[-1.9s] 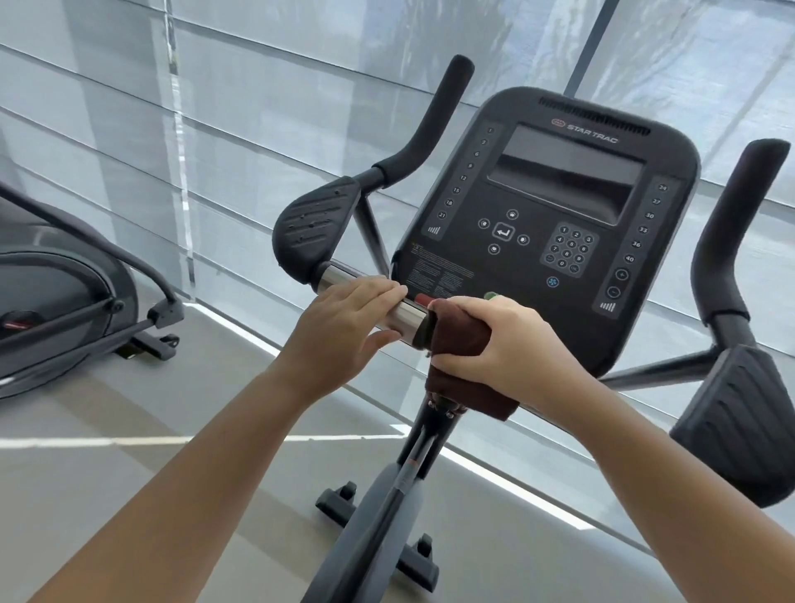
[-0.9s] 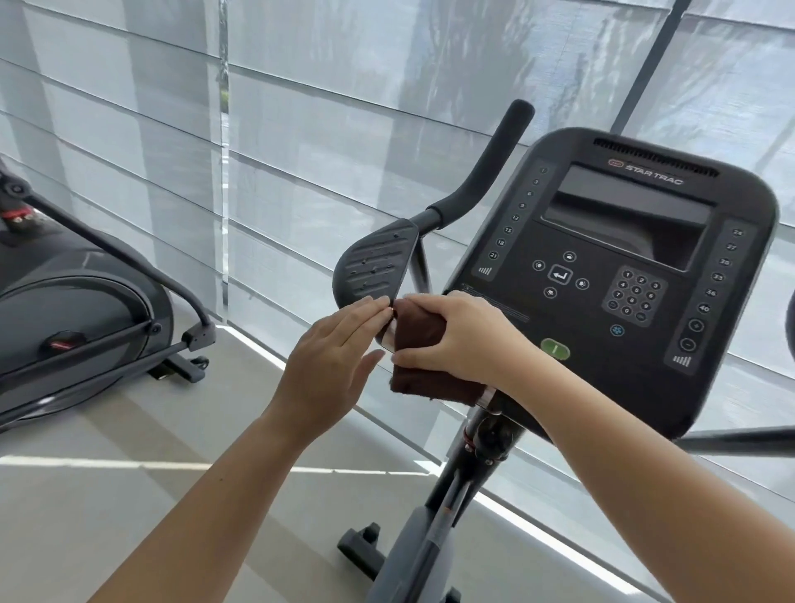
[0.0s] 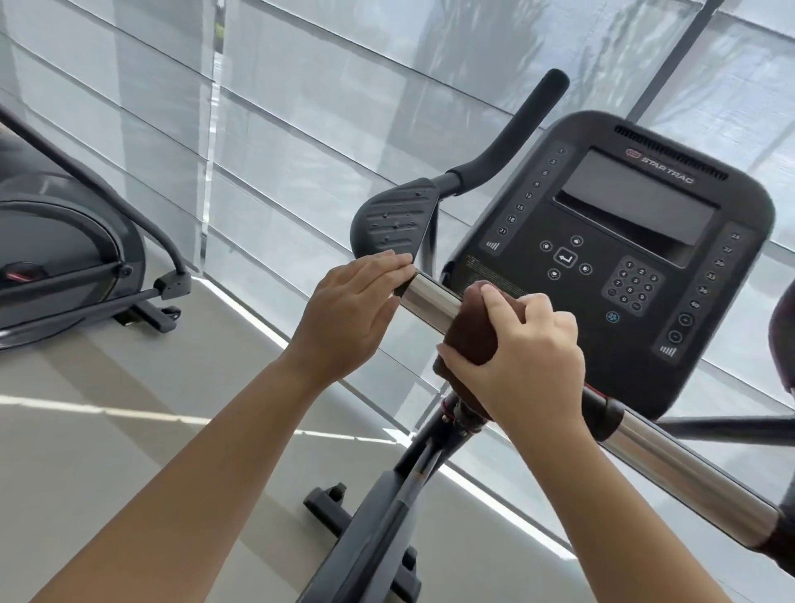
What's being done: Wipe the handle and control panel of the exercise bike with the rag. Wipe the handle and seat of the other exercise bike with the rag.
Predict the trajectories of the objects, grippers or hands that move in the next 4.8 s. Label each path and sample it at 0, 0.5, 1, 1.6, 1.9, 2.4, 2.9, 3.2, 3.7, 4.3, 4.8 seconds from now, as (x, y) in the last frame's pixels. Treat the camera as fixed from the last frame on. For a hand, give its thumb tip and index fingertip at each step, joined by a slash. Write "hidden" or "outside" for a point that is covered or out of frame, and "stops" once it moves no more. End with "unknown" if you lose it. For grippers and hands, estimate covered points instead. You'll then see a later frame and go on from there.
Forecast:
brown rag: (472, 339) (524, 368) (594, 410) (737, 494) (742, 516) (693, 475) outside outside hidden hidden hidden
left hand: (393, 292)/(408, 267) (409, 299)/(409, 270) (481, 359)/(469, 312) (518, 365)/(495, 329) (518, 366)/(497, 330) (524, 371)/(499, 328) (596, 553)/(586, 491) outside unknown
right hand: (443, 351)/(489, 300) (485, 373)/(490, 307) (554, 421)/(536, 337) (677, 502)/(651, 396) (674, 450)/(629, 397) (652, 448)/(659, 390) (760, 538)/(781, 473) outside unknown

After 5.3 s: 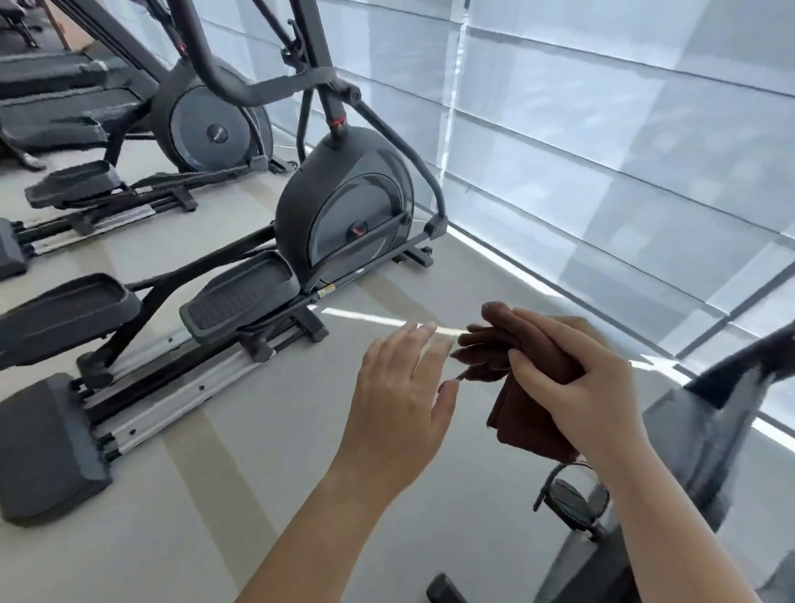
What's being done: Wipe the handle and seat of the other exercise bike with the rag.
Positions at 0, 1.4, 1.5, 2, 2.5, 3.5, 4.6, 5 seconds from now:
brown rag: (524, 379) outside outside outside outside outside outside outside
left hand: (449, 379)/(442, 340) (777, 101)/outside outside outside outside outside outside outside
right hand: (511, 359)/(507, 312) outside outside outside outside outside outside outside

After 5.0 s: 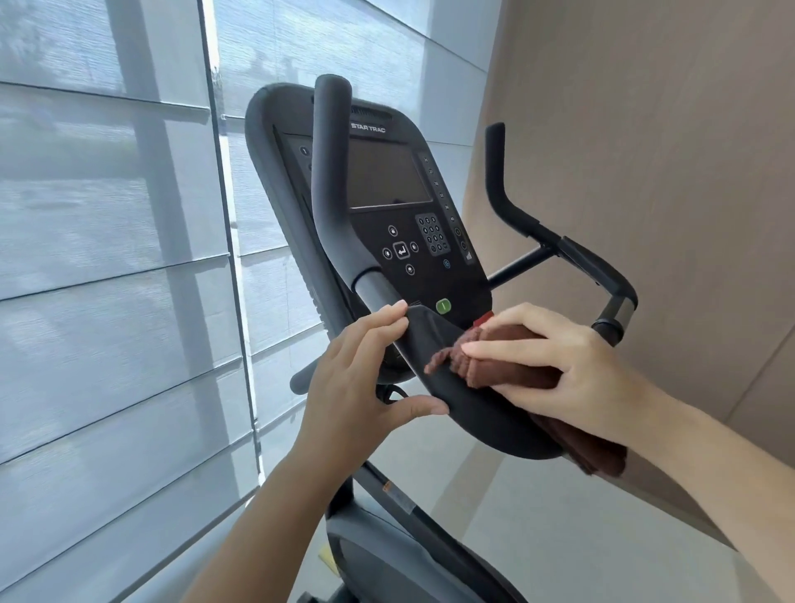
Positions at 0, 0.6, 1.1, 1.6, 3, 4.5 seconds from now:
brown rag: (524, 377) (559, 402) (560, 400) (549, 394) (521, 436) (469, 409)
left hand: (452, 400)/(405, 325) (454, 388)/(403, 324) (450, 392)/(404, 327) (456, 390)/(404, 328) (435, 371)/(415, 324) (408, 342)/(411, 303)
right hand: (491, 381)/(460, 343) (524, 395)/(499, 356) (515, 384)/(493, 345) (518, 366)/(510, 328) (518, 392)/(565, 355) (472, 370)/(520, 336)

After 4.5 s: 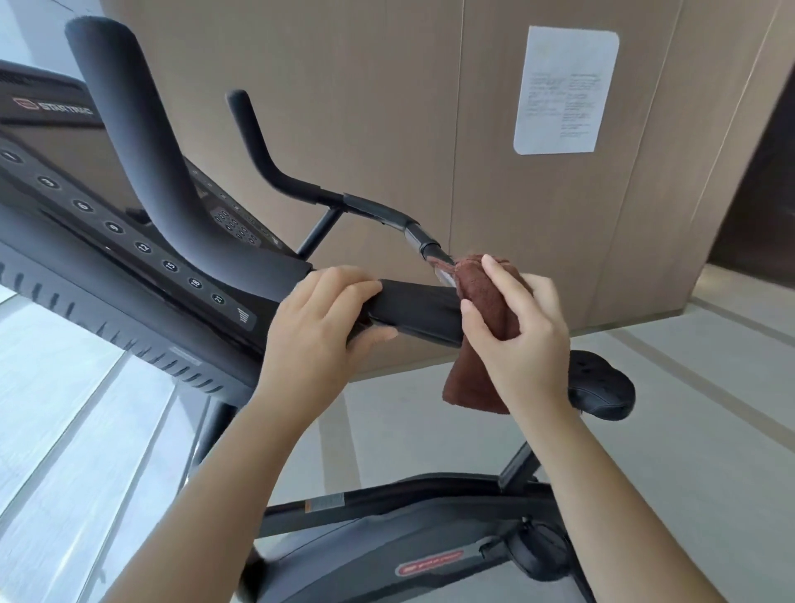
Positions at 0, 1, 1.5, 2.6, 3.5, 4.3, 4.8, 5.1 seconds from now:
brown rag: (482, 329) (454, 324) (507, 298) (484, 301) (207, 153) (267, 238) (305, 253) (240, 210)
left hand: (397, 315)/(370, 283) (392, 317)/(359, 293) (400, 330)/(355, 317) (411, 320)/(348, 291) (270, 267)/(121, 122) (266, 269)/(148, 140) (264, 253)/(136, 166) (239, 269)/(130, 160)
right hand: (468, 301)/(485, 257) (441, 292)/(434, 256) (470, 280)/(447, 243) (435, 295)/(408, 259) (155, 103)/(141, 18) (205, 208)/(151, 149) (252, 252)/(204, 195) (197, 175)/(167, 91)

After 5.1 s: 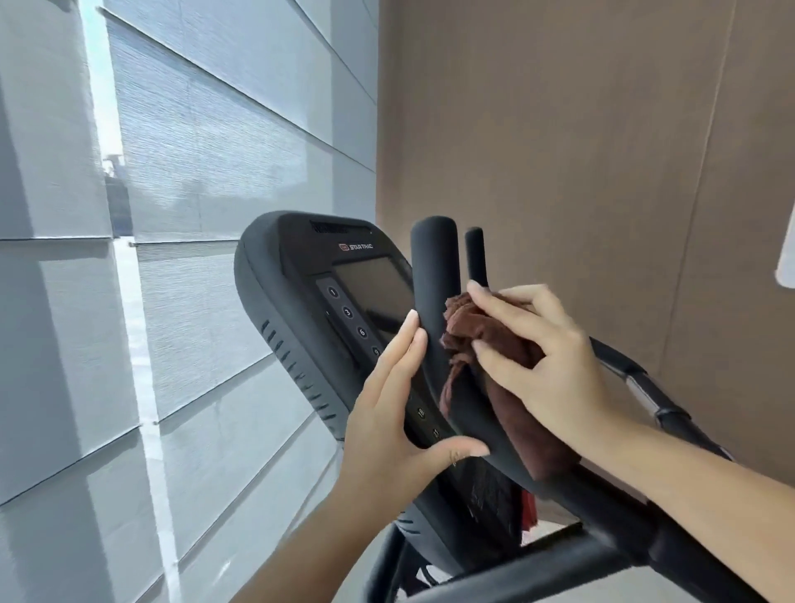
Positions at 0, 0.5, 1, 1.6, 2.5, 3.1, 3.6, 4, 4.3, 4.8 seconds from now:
brown rag: (507, 379) (469, 405) (471, 438) (450, 402) (478, 470) (579, 517) outside outside outside outside
left hand: (495, 444)/(426, 321) (403, 402)/(397, 351) (379, 381)/(372, 364) (375, 383)/(372, 368) (378, 406)/(377, 373) (480, 487)/(479, 418) (592, 538)/(586, 465) (651, 541)/(618, 487) (680, 551)/(617, 489) (704, 552)/(615, 489)
right hand: (471, 336)/(472, 270) (450, 374)/(432, 317) (463, 408)/(440, 346) (429, 369)/(411, 320) (458, 475)/(426, 433) (545, 496)/(503, 439) outside (735, 559)/(698, 494) outside outside/(794, 544)

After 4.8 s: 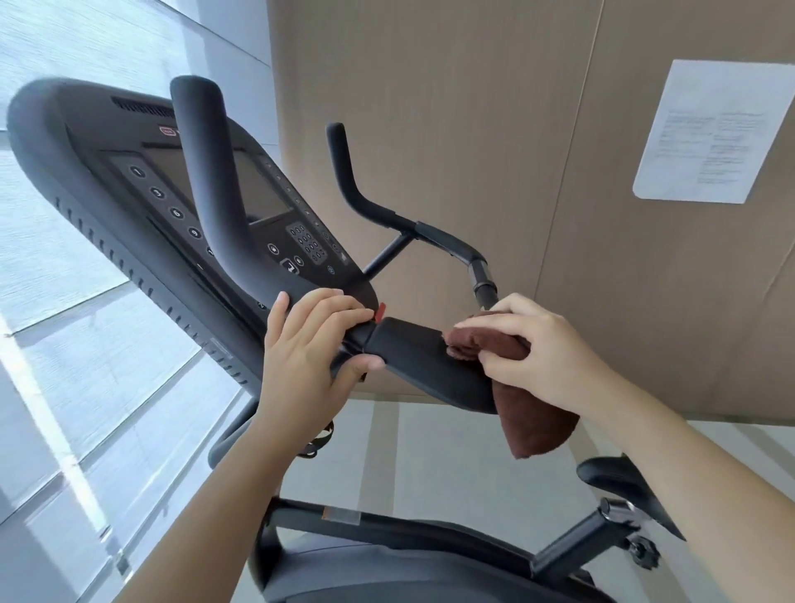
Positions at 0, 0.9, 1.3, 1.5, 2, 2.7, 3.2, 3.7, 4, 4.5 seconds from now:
brown rag: (518, 384) (539, 504) (785, 553) outside outside (692, 486) (691, 479) (702, 481) (656, 450) (656, 471)
left hand: (386, 338)/(364, 316) (410, 411)/(398, 370) (651, 477)/(648, 453) (696, 499)/(698, 476) (698, 508)/(671, 485) (662, 513)/(632, 467) (666, 505)/(631, 464) (666, 502)/(632, 461) (664, 498)/(629, 458) (634, 499)/(593, 469)
right hand: (478, 352)/(449, 328) (505, 451)/(482, 397) (737, 505)/(730, 447) outside (790, 539)/(780, 495) (676, 483)/(664, 456) (678, 487)/(661, 464) (689, 478)/(672, 454) (627, 437)/(612, 429) (641, 478)/(622, 466)

